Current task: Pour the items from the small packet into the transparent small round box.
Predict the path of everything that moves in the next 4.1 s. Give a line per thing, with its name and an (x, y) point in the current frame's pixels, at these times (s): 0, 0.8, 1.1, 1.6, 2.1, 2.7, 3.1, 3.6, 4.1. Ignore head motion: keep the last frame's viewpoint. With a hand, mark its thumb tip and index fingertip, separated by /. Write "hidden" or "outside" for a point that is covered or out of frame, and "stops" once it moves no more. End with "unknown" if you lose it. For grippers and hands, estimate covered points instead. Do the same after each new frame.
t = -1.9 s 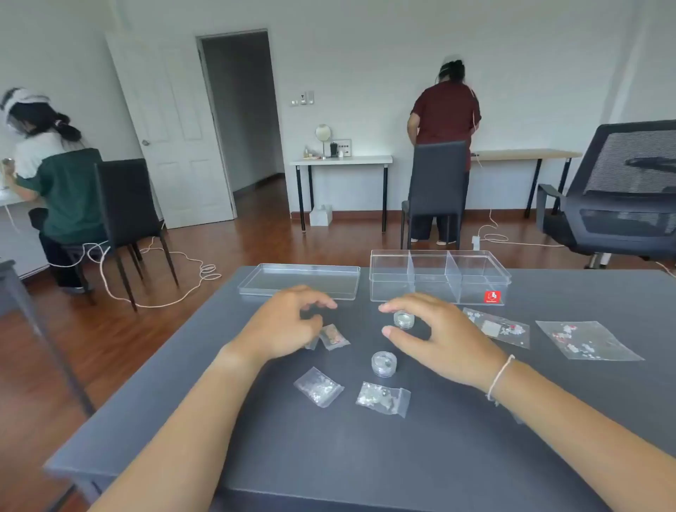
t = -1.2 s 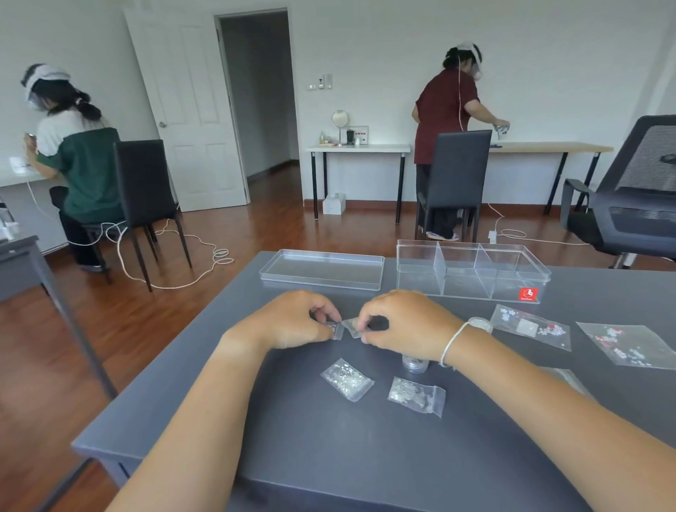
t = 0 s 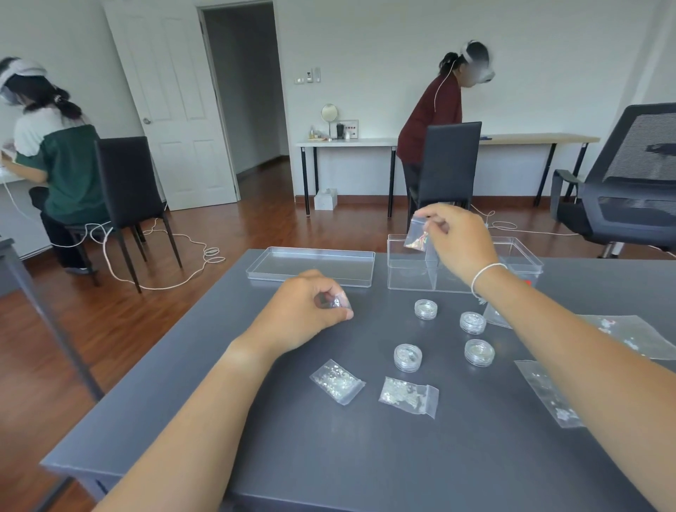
small packet of copper-colored bits: (418, 234) (414, 280) (414, 280) (414, 280) (414, 280) hidden hidden hidden hidden
small packet of bluish silver sequins: (336, 302) (346, 291) (347, 287) (402, 254) (412, 244) (413, 278) stops
left hand: (353, 313)/(350, 314) (344, 284)/(355, 287) (347, 280)/(353, 266) (392, 239)/(405, 235) (404, 231)/(410, 233) (401, 243)/(409, 247) (384, 268)/(396, 267) (360, 375)/(375, 359) (355, 403)/(369, 384)
right hand: (435, 222)/(414, 217) (431, 268)/(417, 270) (429, 295)/(413, 295) (438, 291)/(424, 288) (436, 290)/(423, 290) (433, 294)/(423, 297) (416, 313)/(403, 314) (408, 413)/(396, 383) (415, 420)/(404, 403)

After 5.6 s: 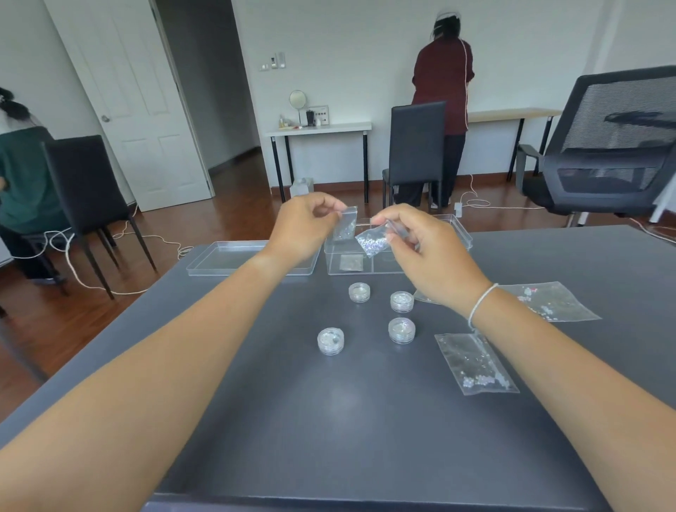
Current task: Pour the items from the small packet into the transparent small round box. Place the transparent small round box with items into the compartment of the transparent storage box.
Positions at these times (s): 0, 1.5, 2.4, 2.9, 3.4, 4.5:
small packet of silver sequins: (344, 224) (337, 262) hidden hidden hidden hidden
small packet of white-silver sequins: (377, 239) (356, 226) (352, 250) (351, 256) stops
small round clear box: (331, 341) (331, 341) (330, 340) (333, 338) (333, 331) (326, 297)
small round clear box: (359, 292) (359, 292) (359, 292) (359, 292) (359, 292) (384, 253)
left hand: (338, 210)/(346, 208) (341, 332)/(349, 312) (337, 355)/(352, 336) (338, 352)/(353, 331) (340, 345)/(355, 323) (332, 303)/(336, 292)
right hand: (390, 236)/(369, 226) (367, 218)/(360, 211) (356, 226)/(341, 236) (351, 227)/(338, 236) (360, 265)/(352, 257) (378, 254)/(381, 252)

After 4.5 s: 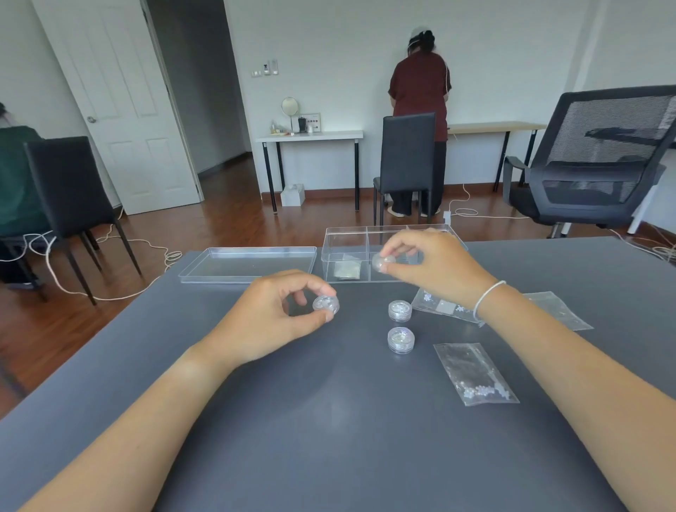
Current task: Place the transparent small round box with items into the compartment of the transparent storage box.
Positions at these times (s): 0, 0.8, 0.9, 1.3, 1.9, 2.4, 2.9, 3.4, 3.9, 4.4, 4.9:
small round clear box: (325, 306) (384, 228) (385, 230) (383, 240) (380, 254) stops
small round clear box: (382, 262) (425, 238) (426, 237) (425, 238) (425, 240) (419, 242) (403, 238) (393, 246) stops
small round clear box: (399, 310) (399, 310) (399, 310) (399, 310) (399, 310) (399, 310) (399, 310) (397, 312) (387, 308) (369, 274) (362, 264)
left hand: (332, 313)/(336, 302) (392, 233)/(392, 232) (390, 235)/(391, 235) (385, 246)/(387, 245) (380, 252)/(382, 247) (388, 252)/(395, 247) (408, 298)/(412, 287) (409, 313)/(411, 303) (395, 313)/(403, 299) (377, 281)/(385, 265) (369, 269)/(375, 256)
right hand: (377, 263)/(380, 261) (418, 235)/(421, 234) (419, 234)/(422, 233) (419, 231)/(420, 231) (418, 233)/(420, 234) (410, 239)/(414, 238) (398, 237)/(401, 237) (388, 243)/(396, 242) (391, 239)/(397, 246) (390, 300)/(397, 304) (393, 353)/(384, 333)

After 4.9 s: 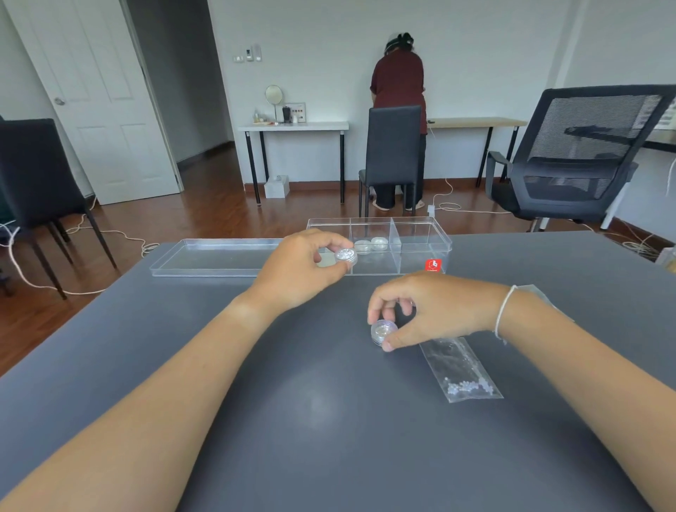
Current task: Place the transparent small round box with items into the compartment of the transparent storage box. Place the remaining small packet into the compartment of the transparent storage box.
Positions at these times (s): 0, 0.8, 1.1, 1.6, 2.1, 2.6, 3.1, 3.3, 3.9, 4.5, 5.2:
small round clear box: (345, 257) (360, 249) (364, 247) (364, 259) stops
small round clear box: (383, 333) (414, 228) (412, 229) (416, 229) (415, 234) (390, 228) (379, 243) (379, 246) (387, 259) stops
clear bag of red and white flowers: (503, 309) (503, 309) (503, 309) (503, 309) (503, 309) (503, 309) (503, 309) (503, 309) (503, 309) (503, 309) (514, 317)
left hand: (353, 261)/(359, 248) (374, 231)/(374, 231) (374, 245)/(374, 242) (377, 252)/(371, 248) (360, 230)/(362, 226) (320, 249)/(320, 234) (318, 248)/(320, 233) (317, 247)/(319, 235) (318, 248)/(320, 235) (399, 268)/(406, 251) (425, 301)/(409, 295)
right hand: (376, 348)/(368, 328) (411, 234)/(404, 214) (410, 236)/(402, 215) (414, 237)/(406, 216) (413, 240)/(407, 222) (386, 230)/(387, 227) (378, 244)/(375, 244) (378, 246)/(374, 246) (393, 220)/(389, 226) (486, 297)/(481, 283) (478, 314)/(481, 297)

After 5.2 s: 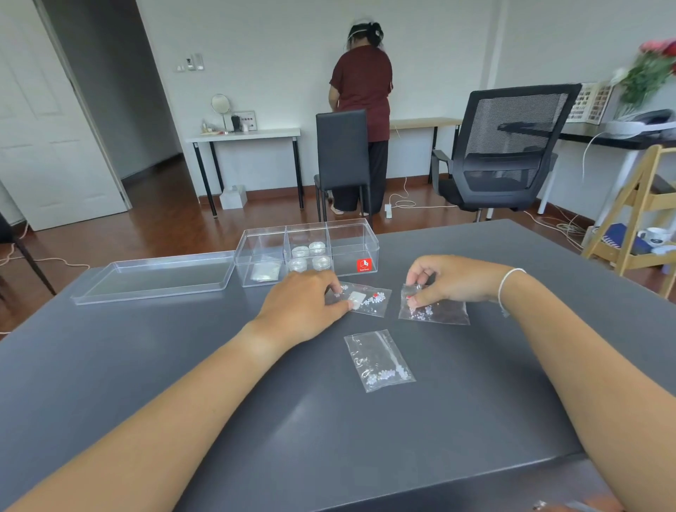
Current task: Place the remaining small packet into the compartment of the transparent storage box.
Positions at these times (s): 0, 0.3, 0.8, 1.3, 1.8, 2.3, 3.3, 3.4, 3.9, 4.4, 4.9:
clear bag of red and white flowers: (433, 305) (435, 308) (408, 237) (365, 209) (352, 240) (353, 250) stops
clear flower bag with white label: (359, 300) (352, 303) (343, 294) (314, 280) (310, 272) (313, 268) (344, 205) (347, 212) (351, 245) (347, 253) (347, 253)
clear bag of white flowers: (378, 360) (378, 360) (378, 360) (378, 360) (378, 360) (378, 360) (377, 349) (377, 348) (375, 348) (378, 329) (369, 229)
left hand: (353, 299)/(341, 295) (345, 305)/(340, 282) (322, 282)/(324, 268) (296, 248)/(304, 247) (293, 238)/(303, 238) (295, 232)/(306, 231) (340, 169)/(343, 173) (344, 179)/(349, 184) (347, 214)/(354, 225) (274, 219)/(275, 205) (265, 264)/(253, 234)
right hand: (403, 306)/(405, 289) (409, 291)/(411, 284) (416, 214)/(421, 211) (378, 188)/(380, 186) (357, 211)/(354, 210) (384, 269)/(378, 276) (364, 349)/(367, 325) (364, 345)/(365, 323) (364, 329)/(359, 319) (372, 304)/(364, 301) (376, 210)/(368, 202)

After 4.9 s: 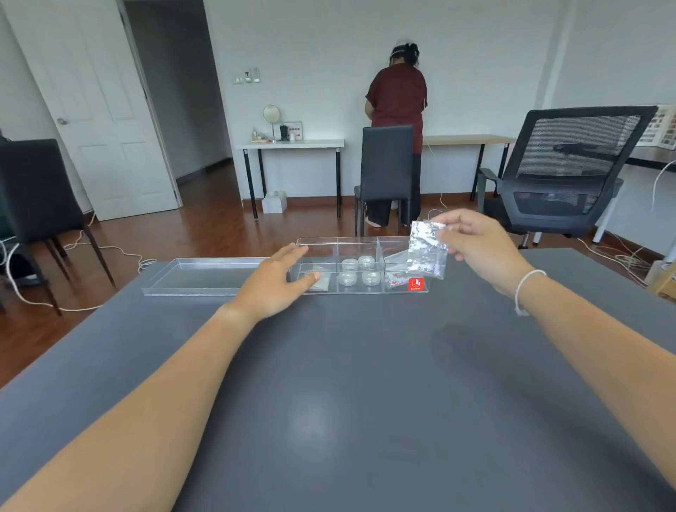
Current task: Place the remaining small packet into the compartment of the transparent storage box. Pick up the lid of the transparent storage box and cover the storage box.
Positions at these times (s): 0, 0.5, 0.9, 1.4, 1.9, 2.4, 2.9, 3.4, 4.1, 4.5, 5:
clear bag of white flowers: (427, 249) (406, 247) (400, 259) (402, 261) stops
clear rectangular storage box lid: (213, 276) (213, 276) (213, 276) (213, 276) (213, 276) (206, 280) (173, 274) (208, 243) (361, 203) (359, 217) (356, 236)
left hand: (318, 274)/(308, 244) (315, 272)/(307, 242) (315, 271)/(309, 242) (289, 263)/(283, 237) (161, 306)/(170, 292) (160, 307)/(169, 284) (124, 288)/(126, 253) (147, 253)/(141, 233) (288, 215)/(282, 192) (291, 238)/(280, 220) (301, 250)/(284, 231)
right hand: (437, 230)/(428, 221) (409, 230)/(399, 225) (402, 243)/(397, 233) (357, 253)/(352, 243) (240, 303)/(236, 278) (261, 297)/(254, 293) (256, 280)/(240, 285) (304, 240)/(295, 241) (438, 233)/(437, 210) (433, 233)/(442, 225) (427, 244)/(427, 234)

